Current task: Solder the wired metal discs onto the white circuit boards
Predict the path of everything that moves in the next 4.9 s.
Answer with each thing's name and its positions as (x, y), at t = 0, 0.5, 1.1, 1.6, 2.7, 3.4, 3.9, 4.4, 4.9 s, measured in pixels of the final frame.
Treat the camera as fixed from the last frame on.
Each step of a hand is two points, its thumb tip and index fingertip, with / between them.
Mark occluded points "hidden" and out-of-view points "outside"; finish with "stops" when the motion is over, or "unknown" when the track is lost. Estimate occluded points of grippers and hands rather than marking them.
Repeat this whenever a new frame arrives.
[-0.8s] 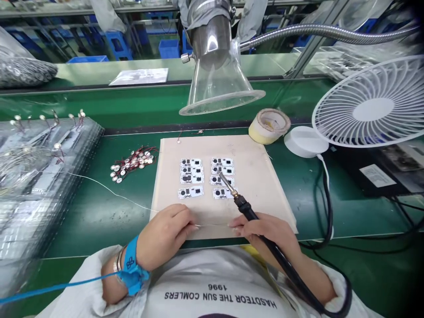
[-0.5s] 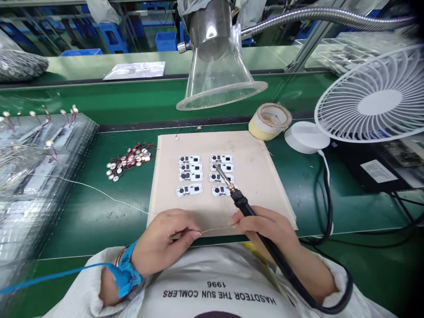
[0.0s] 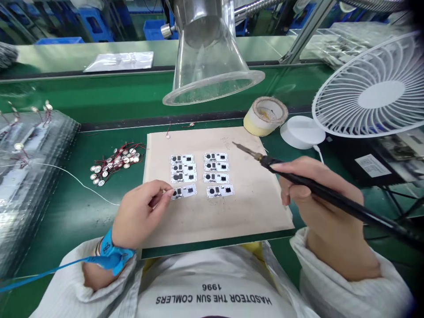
black soldering iron: (319, 189) (293, 152) (272, 190) (269, 192) (268, 201) (268, 209) (271, 212) (277, 203) (274, 204)
thin silver solder wire: (96, 193) (105, 181) (124, 191) (127, 192) stops
left hand: (169, 191)/(171, 195) (173, 191)/(174, 195) (177, 204)/(177, 208) (178, 205)/(179, 209) (179, 205)/(179, 209) (182, 205)/(180, 209) stops
right hand: (288, 185)/(275, 171) (251, 155)/(252, 150) (245, 189)/(244, 187) (242, 190)/(242, 190) (240, 195)/(242, 198) (241, 199)/(243, 202) (242, 201)/(244, 204) (244, 194)/(248, 198) (241, 195)/(245, 200)

